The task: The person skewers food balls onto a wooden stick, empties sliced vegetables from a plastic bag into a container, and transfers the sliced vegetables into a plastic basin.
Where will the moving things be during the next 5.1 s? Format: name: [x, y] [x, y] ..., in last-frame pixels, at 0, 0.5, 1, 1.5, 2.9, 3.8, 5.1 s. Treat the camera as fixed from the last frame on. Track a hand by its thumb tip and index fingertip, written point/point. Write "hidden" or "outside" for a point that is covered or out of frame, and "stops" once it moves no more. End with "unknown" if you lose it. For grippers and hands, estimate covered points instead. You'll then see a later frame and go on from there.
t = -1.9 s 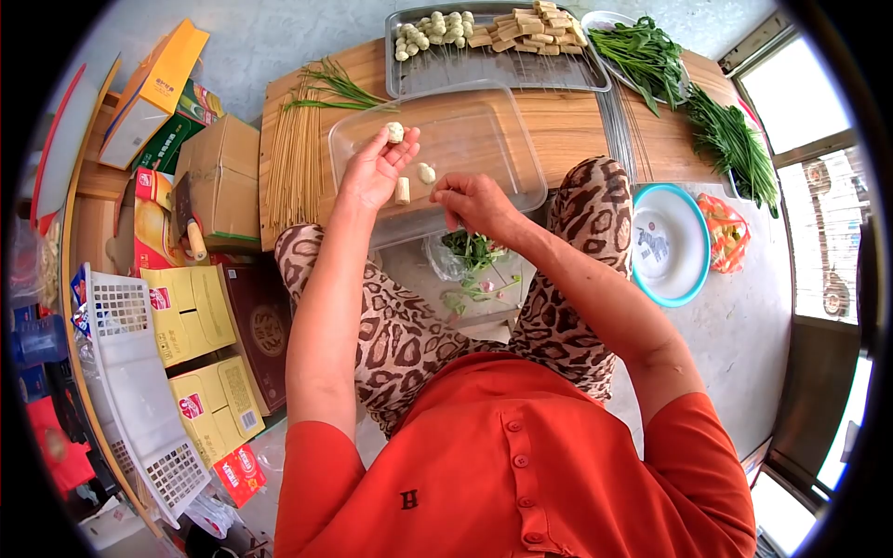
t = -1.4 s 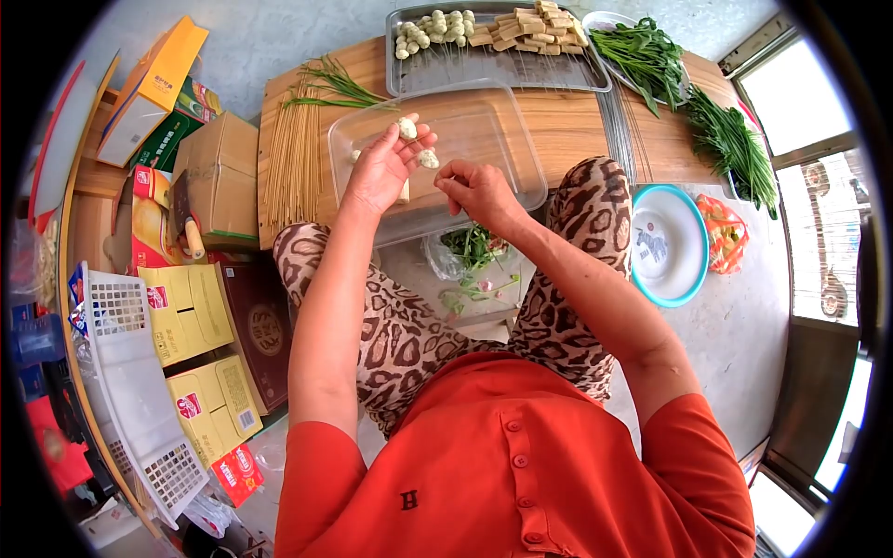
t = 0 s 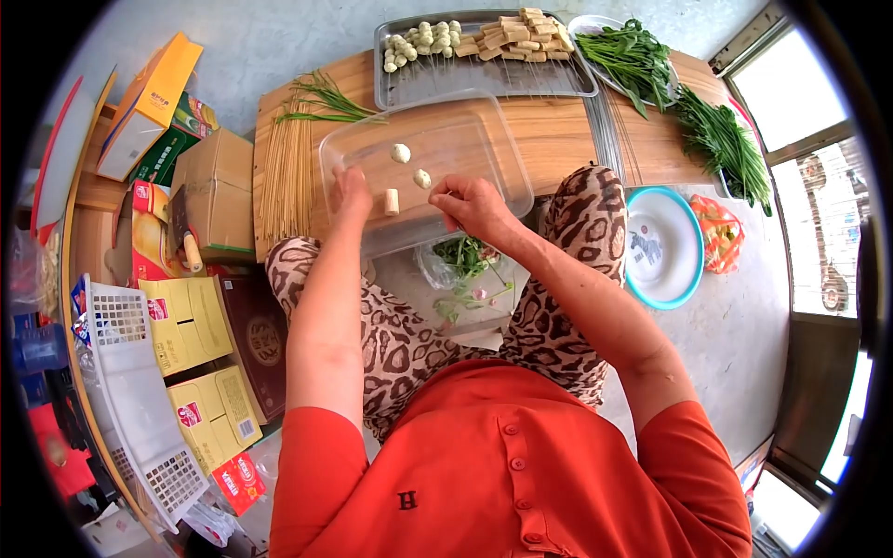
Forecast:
pale food ball: [423, 179] [415, 186] [414, 184] [416, 182] [417, 174] [410, 177] [409, 166]
pale food ball: hidden [365, 142] [369, 139] [372, 139] [380, 132] [371, 138] [384, 136]
left hand: [359, 181]/[356, 177] [356, 141]/[365, 141] [360, 140]/[369, 139] [362, 140]/[370, 137] [385, 142]/[387, 131] [362, 135]/[378, 128] [388, 141]/[394, 130]

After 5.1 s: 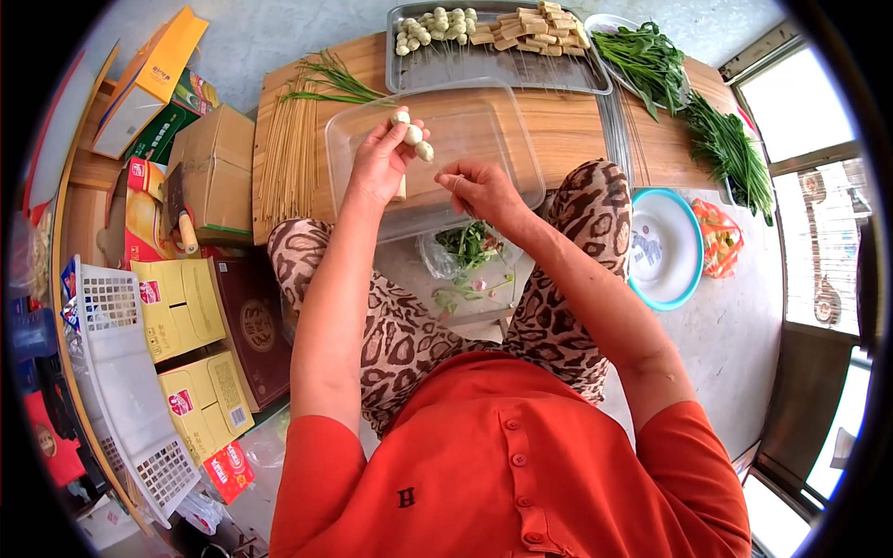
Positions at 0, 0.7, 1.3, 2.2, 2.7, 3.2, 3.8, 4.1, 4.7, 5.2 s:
thin skewer: [431, 160] [436, 165] [438, 165] [457, 161] [448, 173] stops
pale food ball: [424, 151] [428, 150] [430, 152] [452, 151] [452, 178] stops
pale food ball: [413, 135] [418, 135] [421, 136] [443, 136] [439, 165] stops
pale food ball: [400, 119] [405, 119] [409, 120] [435, 121] [425, 151] stops
beige cylindrical food roll: [402, 188] [402, 188] [402, 188] [402, 188] [388, 130] [388, 127] [389, 128] [389, 128] [390, 128] [404, 127]
left hand: [403, 124]/[409, 113] [414, 130]/[414, 112] [419, 130]/[417, 117] [403, 173]/[387, 163] [383, 136]/[383, 131] stops
right hand: [445, 177]/[442, 186] [451, 181]/[446, 187] [451, 180]/[445, 187] [461, 167]/[454, 176] [467, 188]/[462, 202] stops

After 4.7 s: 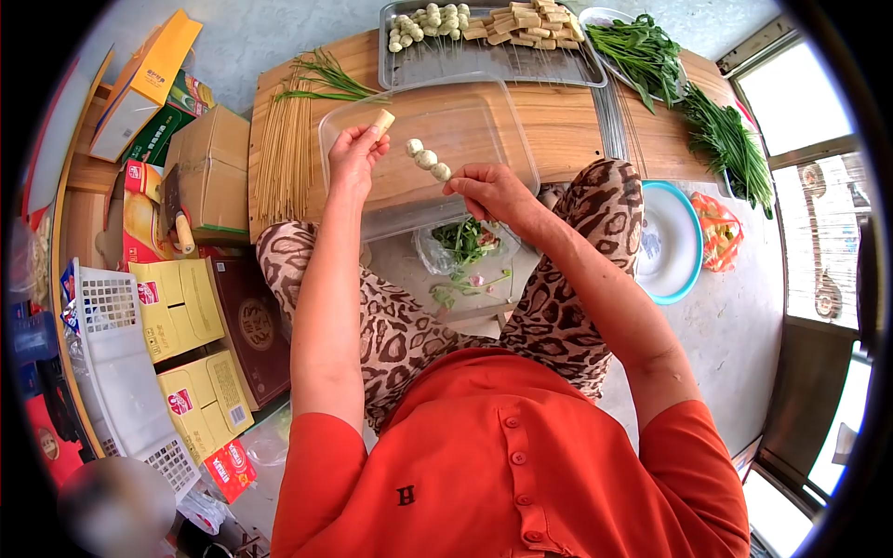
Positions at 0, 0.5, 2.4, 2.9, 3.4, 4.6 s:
thin skewer: [437, 167] [438, 164] [431, 158] [437, 165] [438, 167] [448, 131]
pale food ball: [441, 172] [443, 168] [435, 163] [437, 162] [436, 163] [446, 112]
pale food ball: [426, 159] [430, 156] [421, 147] [426, 147] [419, 139] [448, 91]
pale food ball: [414, 146] [416, 143] [413, 134] [407, 128] [405, 127] [447, 74]
beige cylindrical food roll: [381, 124] [395, 122] [393, 118] [395, 117] [393, 116] [449, 54]
left hand: [374, 128]/[372, 128] [385, 129]/[382, 126] [406, 130]/[406, 125] [414, 133]/[418, 129] [418, 138]/[420, 131] [474, 196]/[478, 192]
right hand: [456, 184]/[450, 197] [456, 181]/[452, 193] [446, 179]/[440, 186] [447, 179]/[443, 188] [446, 179]/[442, 186] [469, 136]/[466, 138]

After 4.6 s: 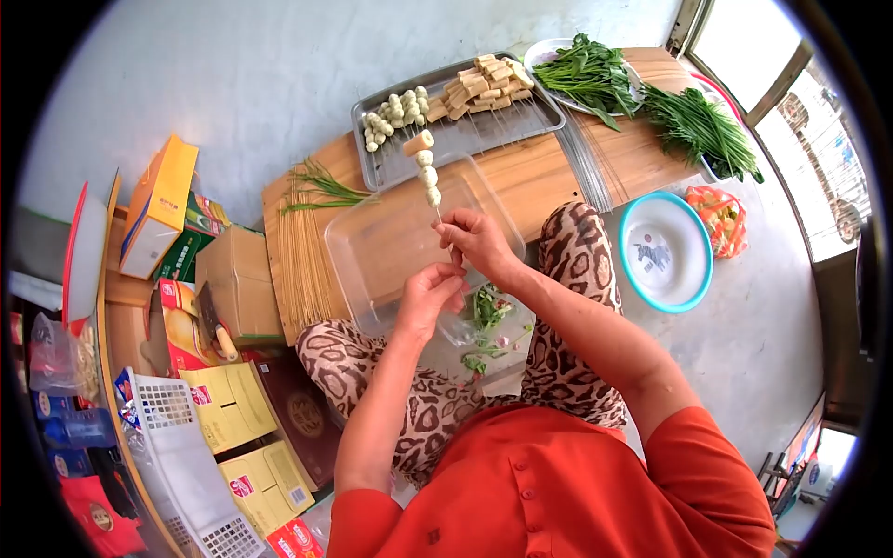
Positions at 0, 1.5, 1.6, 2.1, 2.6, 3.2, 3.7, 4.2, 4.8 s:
thin skewer: [438, 213] [373, 157] stops
pale food ball: [433, 195] [370, 147] stops
pale food ball: [428, 176] [366, 137] stops
pale food ball: [424, 159] [364, 129] stops
beige cylindrical food roll: [419, 142] [362, 114] stops
left hand: [459, 279]/[463, 273] [348, 195]/[347, 190] [335, 207]/[335, 203] [341, 256]/[340, 251] [359, 259]/[358, 252] [361, 262]/[361, 257] [363, 261]/[362, 255] [362, 262]/[361, 257] [338, 262]/[339, 257]
right hand: [442, 229]/[441, 229] [467, 244]/[456, 239] [462, 250]/[452, 242] [446, 289]/[445, 285] [444, 302]/[445, 297] [442, 309]/[440, 302] [453, 306]/[452, 298] [485, 292]/[484, 287] [689, 241]/[686, 237]

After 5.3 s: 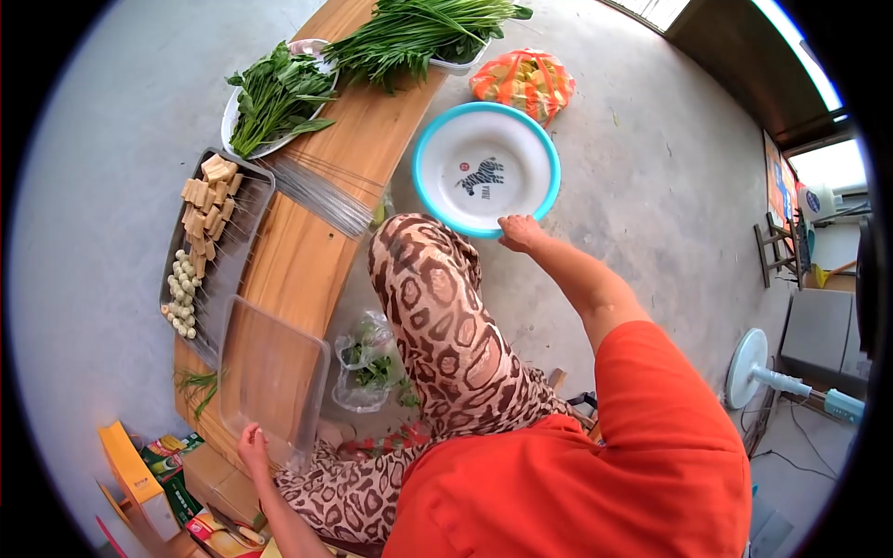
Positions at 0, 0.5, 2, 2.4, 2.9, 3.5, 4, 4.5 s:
white plastic basin with turquoise rim: [486, 169] [529, 187] [588, 225] stops
orange-striped plastic bag of sliced vegetables: [522, 85] [522, 85] [522, 86] [521, 87] [479, 151] [464, 178] [459, 182] [453, 188]
left hand: [258, 430]/[257, 424] [273, 426]/[274, 422] [294, 432]/[293, 431] [296, 421]/[295, 420] [297, 435]/[297, 431] [295, 454]/[295, 448] [297, 454]/[295, 448] [304, 465]/[302, 458]
right hand: [502, 241]/[505, 226] [538, 261]/[544, 251] [497, 112]/[507, 93] [501, 119]/[501, 119] [452, 201]/[454, 201] [472, 204]/[480, 197] [466, 171]/[467, 170] [468, 192]/[472, 195]

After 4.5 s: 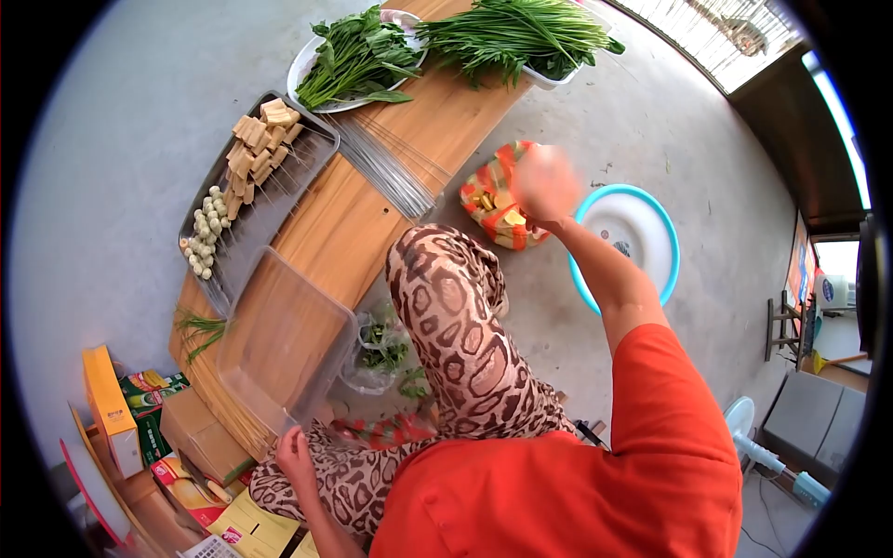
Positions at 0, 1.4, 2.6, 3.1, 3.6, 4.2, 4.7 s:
orange-striped plastic bag of sliced vegetables: [511, 195] outside [236, 459] [245, 453] [243, 441] [238, 444] [216, 472]
left hand: [300, 436]/[299, 429] [332, 470]/[282, 447] [237, 411]/[215, 400] [202, 419]/[208, 410] [262, 434]/[237, 413] [259, 445]/[259, 445] [207, 441]/[209, 439]

